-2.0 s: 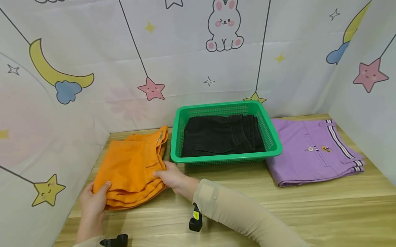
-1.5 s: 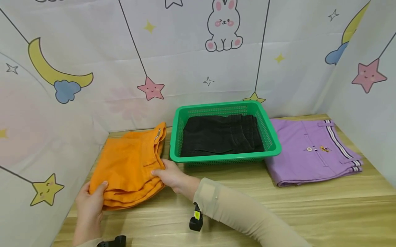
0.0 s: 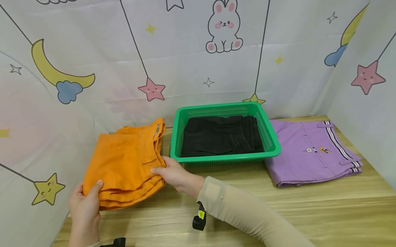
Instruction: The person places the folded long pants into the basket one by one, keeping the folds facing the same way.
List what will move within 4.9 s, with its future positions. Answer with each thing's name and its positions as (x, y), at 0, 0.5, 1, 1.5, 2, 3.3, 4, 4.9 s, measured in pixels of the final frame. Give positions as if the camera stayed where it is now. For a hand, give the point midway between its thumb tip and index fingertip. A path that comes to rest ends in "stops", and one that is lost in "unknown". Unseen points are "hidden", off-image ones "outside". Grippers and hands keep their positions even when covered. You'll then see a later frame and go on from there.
folded orange pants: (124, 163) (124, 161) (125, 159) (127, 158) (129, 158) (134, 155) (139, 154) (140, 153)
left hand: (98, 176) (96, 175) (95, 173) (98, 172) (100, 171) (104, 168) (109, 165) (109, 164)
right hand: (149, 164) (149, 163) (150, 162) (153, 161) (155, 161) (162, 159) (167, 158) (169, 157)

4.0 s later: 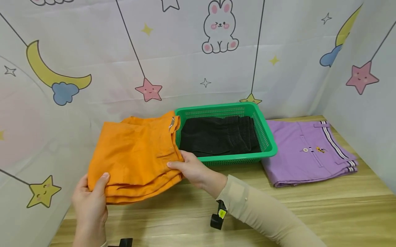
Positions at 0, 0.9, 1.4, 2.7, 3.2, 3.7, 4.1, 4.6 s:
folded orange pants: (135, 155) (136, 154) (139, 153) (150, 147) (153, 146) (157, 144) (160, 143) (163, 142)
left hand: (105, 167) (105, 165) (108, 164) (119, 160) (122, 159) (126, 156) (128, 155) (131, 153)
right hand: (163, 158) (165, 157) (168, 156) (178, 153) (180, 151) (183, 150) (186, 149) (188, 148)

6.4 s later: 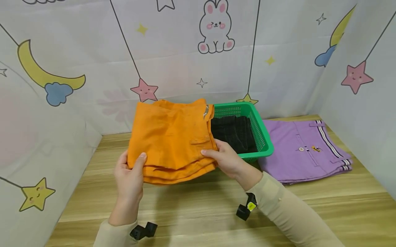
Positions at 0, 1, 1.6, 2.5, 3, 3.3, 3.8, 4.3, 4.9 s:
folded orange pants: (172, 139) (182, 138) (188, 137) (196, 134) (200, 133) (202, 133) (206, 132) (209, 131) (211, 129)
left hand: (140, 148) (152, 145) (158, 144) (164, 142) (168, 141) (171, 141) (175, 140) (178, 137) (178, 135)
right hand: (196, 146) (205, 145) (210, 144) (216, 142) (220, 141) (222, 140) (226, 138) (228, 135) (229, 132)

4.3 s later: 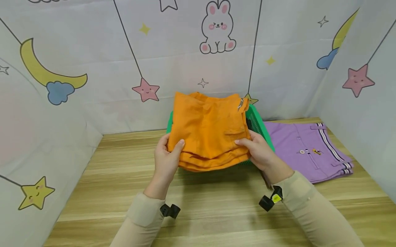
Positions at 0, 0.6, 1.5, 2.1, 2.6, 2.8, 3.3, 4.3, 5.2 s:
left hand: (178, 136) (179, 134) (181, 131) (182, 129) (184, 131) (185, 132) (184, 133) (187, 133) (193, 139)
right hand: (229, 136) (229, 133) (231, 129) (232, 127) (234, 127) (234, 128) (233, 130) (241, 124) (234, 134)

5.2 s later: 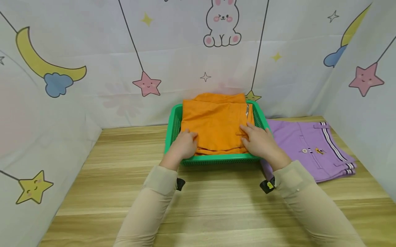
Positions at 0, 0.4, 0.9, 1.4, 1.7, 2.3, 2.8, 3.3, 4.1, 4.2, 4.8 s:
left hand: (195, 136) (195, 137) (195, 139) (194, 140) (194, 140) (194, 140) (194, 139) (202, 138) (210, 138) (211, 138) (215, 139)
right hand: (236, 131) (237, 133) (238, 133) (239, 135) (240, 136) (241, 136) (241, 136) (241, 136) (248, 135) (248, 136) (255, 135)

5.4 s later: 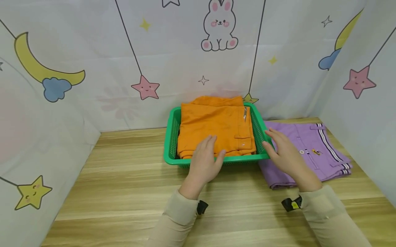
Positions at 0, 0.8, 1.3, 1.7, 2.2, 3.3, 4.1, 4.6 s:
left hand: (217, 143) (223, 145) (228, 146) (231, 147) (236, 150) (246, 155) (256, 161) (263, 168)
right hand: (260, 137) (268, 138) (275, 138) (279, 138) (284, 139) (293, 142) (300, 146) (302, 148)

